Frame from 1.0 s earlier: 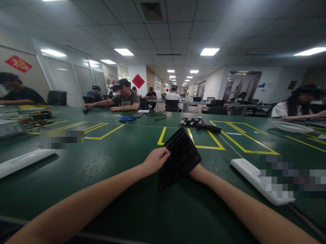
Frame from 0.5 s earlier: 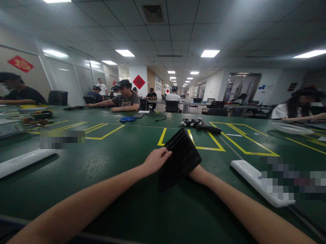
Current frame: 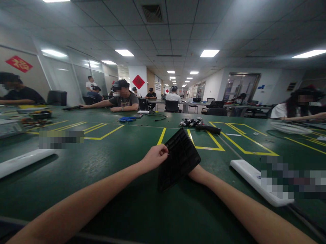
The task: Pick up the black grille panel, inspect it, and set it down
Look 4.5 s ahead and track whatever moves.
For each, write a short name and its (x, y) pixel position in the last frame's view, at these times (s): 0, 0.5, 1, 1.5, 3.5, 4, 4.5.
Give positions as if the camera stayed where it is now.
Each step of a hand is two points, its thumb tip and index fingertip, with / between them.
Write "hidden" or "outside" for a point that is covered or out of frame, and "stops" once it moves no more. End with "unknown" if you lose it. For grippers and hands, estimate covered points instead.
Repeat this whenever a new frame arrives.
black grille panel: (178, 159) (178, 159) (141, 132) (116, 141) (113, 140) hidden hidden
small black plastic part: hidden hidden (200, 143) (205, 149) (207, 149) (207, 149) (205, 148)
left hand: (167, 154)/(168, 154) (172, 162)/(171, 154) (138, 135)/(132, 140) (124, 135)/(122, 136) (143, 135)/(143, 136) unknown
right hand: (178, 161)/(171, 152) (177, 163)/(170, 153) (201, 147)/(201, 140) (202, 147)/(206, 141) (207, 148)/(210, 148) (206, 149)/(209, 149) (203, 150)/(205, 147)

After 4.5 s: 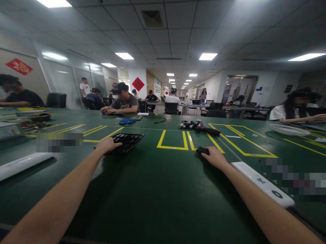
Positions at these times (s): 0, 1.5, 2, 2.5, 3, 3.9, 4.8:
right hand: (202, 153)/(204, 150) (181, 167)/(173, 158) (181, 168)/(174, 155) (181, 167)/(173, 157) (179, 168)/(171, 158) (181, 168)/(173, 160) (180, 167)/(173, 156)

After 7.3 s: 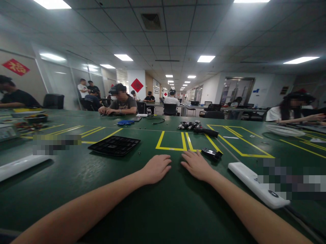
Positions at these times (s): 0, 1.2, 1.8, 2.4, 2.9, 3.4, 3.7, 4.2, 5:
black grille panel: (115, 146) (119, 145) (175, 147) (180, 161) (181, 162) (180, 163) stops
small black plastic part: (212, 154) (207, 151) (185, 155) hidden hidden hidden hidden hidden hidden
left hand: (170, 166)/(170, 162) (123, 145)/(114, 147) (170, 147)/(169, 149) (174, 157)/(172, 155) (166, 152)/(164, 154) (169, 160)/(170, 159) (170, 161)/(169, 158) (170, 162)/(168, 160) (170, 162)/(169, 163)
right hand: (183, 161)/(182, 154) (207, 152)/(211, 153) (183, 161)/(180, 151) (180, 165)/(173, 155) (180, 166)/(173, 155) (180, 168)/(172, 160) stops

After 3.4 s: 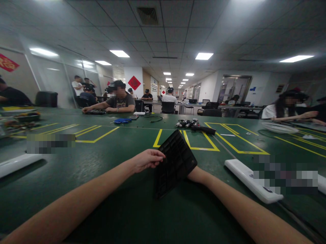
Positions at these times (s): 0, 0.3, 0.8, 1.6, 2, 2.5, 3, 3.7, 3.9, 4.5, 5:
black grille panel: (174, 163) (176, 163) (174, 163) (173, 164) (175, 163) (175, 163) (174, 163) (127, 141) (122, 144) stops
left hand: (164, 160)/(164, 158) (164, 160)/(163, 157) (164, 161)/(162, 159) (165, 161)/(164, 163) (166, 159)/(164, 161) (166, 159)/(165, 161) (163, 153)/(161, 153) (130, 144)/(123, 145) (126, 144)/(117, 148) (156, 157)/(157, 159) (174, 184)/(174, 165)
right hand: (175, 167)/(167, 159) (175, 166)/(168, 161) (174, 167)/(167, 160) (173, 167)/(167, 161) (174, 167)/(168, 160) (175, 166)/(167, 160) (174, 166)/(167, 158) (198, 151)/(198, 147) (199, 153)/(200, 151) (166, 172)/(168, 160) (168, 173)/(168, 161)

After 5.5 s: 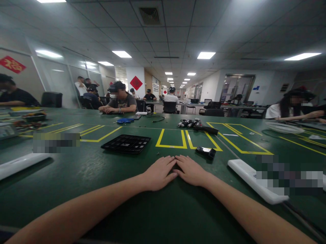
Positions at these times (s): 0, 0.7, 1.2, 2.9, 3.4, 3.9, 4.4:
black grille panel: (126, 143) (126, 143) (128, 142) (179, 162) (179, 162) (176, 163) (176, 164)
left hand: (177, 175)/(177, 161) (148, 138)/(149, 139) (134, 143)/(126, 147) (169, 156)/(168, 156) (170, 160)/(168, 157) (168, 160)/(165, 159) (167, 159)/(165, 162)
right hand: (174, 170)/(172, 161) (202, 149)/(204, 149) (202, 152)/(205, 149) unknown

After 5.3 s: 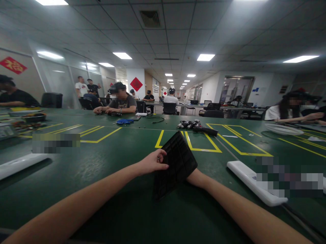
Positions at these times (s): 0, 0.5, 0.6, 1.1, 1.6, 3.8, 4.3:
black grille panel: (175, 165) (164, 147) (149, 141) (119, 145) (116, 146) hidden (176, 152)
small black plastic part: hidden (180, 155) (190, 152) (203, 152) (204, 155) (200, 150) (185, 158)
left hand: (168, 167)/(166, 157) (156, 149)/(152, 149) (145, 144)/(139, 145) (123, 142)/(117, 146) (149, 154)/(155, 152) unknown
right hand: (174, 168)/(169, 160) (182, 161)/(179, 153) (191, 156)/(189, 149) (201, 154)/(203, 150) (172, 168)/(175, 156) (199, 153)/(199, 149) (182, 163)/(178, 152)

